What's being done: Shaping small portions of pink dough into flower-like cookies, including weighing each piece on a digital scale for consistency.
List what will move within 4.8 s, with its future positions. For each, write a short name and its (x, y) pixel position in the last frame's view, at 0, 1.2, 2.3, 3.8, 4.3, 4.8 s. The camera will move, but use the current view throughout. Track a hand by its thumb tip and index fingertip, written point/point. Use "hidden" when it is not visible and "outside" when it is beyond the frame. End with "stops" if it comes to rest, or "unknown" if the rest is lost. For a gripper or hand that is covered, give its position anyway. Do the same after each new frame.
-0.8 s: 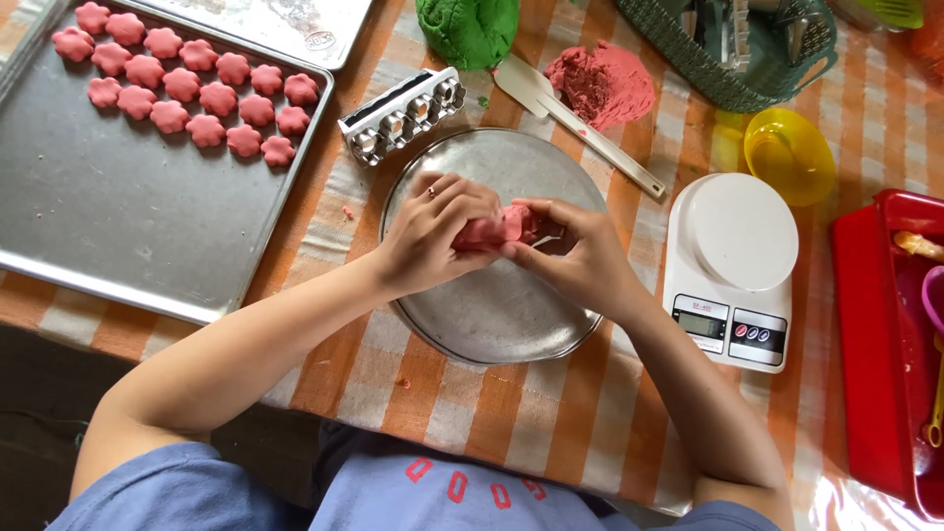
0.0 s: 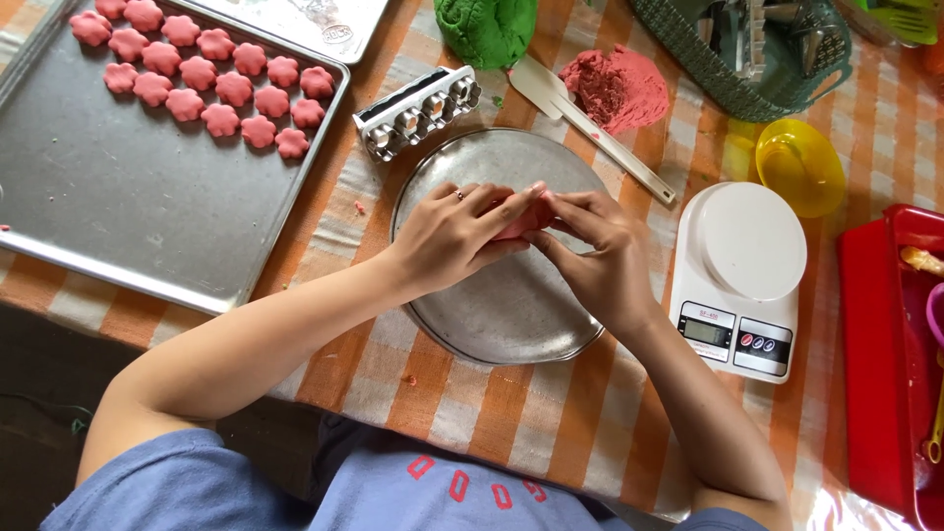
small lump of pink dough: (521, 217) (504, 216) (505, 265) (498, 256) (511, 233) (539, 215)
left hand: (528, 242)/(537, 188) (510, 219)/(530, 184) (504, 289)/(527, 249) (499, 285)/(533, 209) (509, 263)/(520, 173) (525, 262)/(537, 206)
right hand: (524, 235)/(543, 191) (521, 244)/(522, 227) (504, 288)/(519, 267) (489, 273)/(494, 270) (522, 253)/(526, 226) (539, 234)/(534, 203)

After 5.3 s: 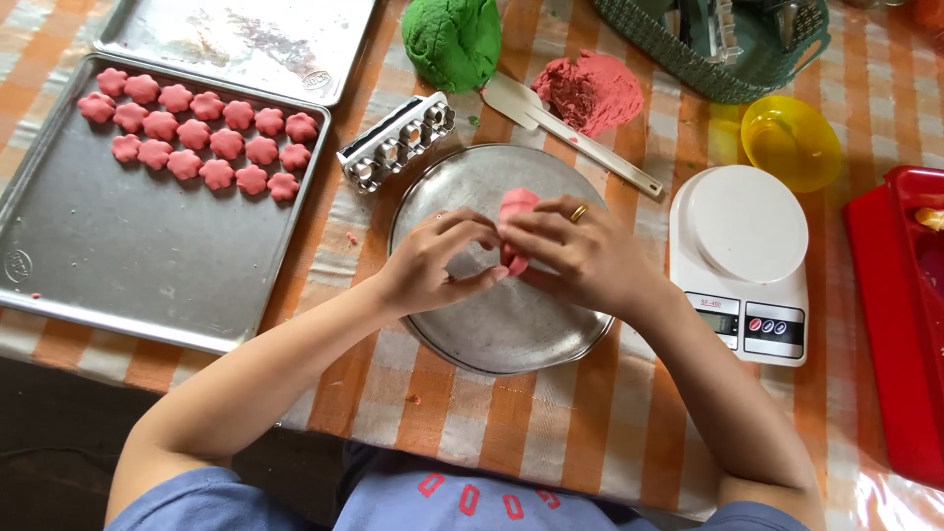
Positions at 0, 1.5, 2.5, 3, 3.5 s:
left hand: (511, 271)/(503, 245) (496, 253)/(491, 236) (497, 255)/(469, 261) (497, 257)/(464, 265) (499, 249)/(473, 262)
right hand: (512, 264)/(498, 235) (503, 264)/(478, 209) (501, 275)/(479, 218) (500, 275)/(477, 216) (504, 278)/(497, 204)

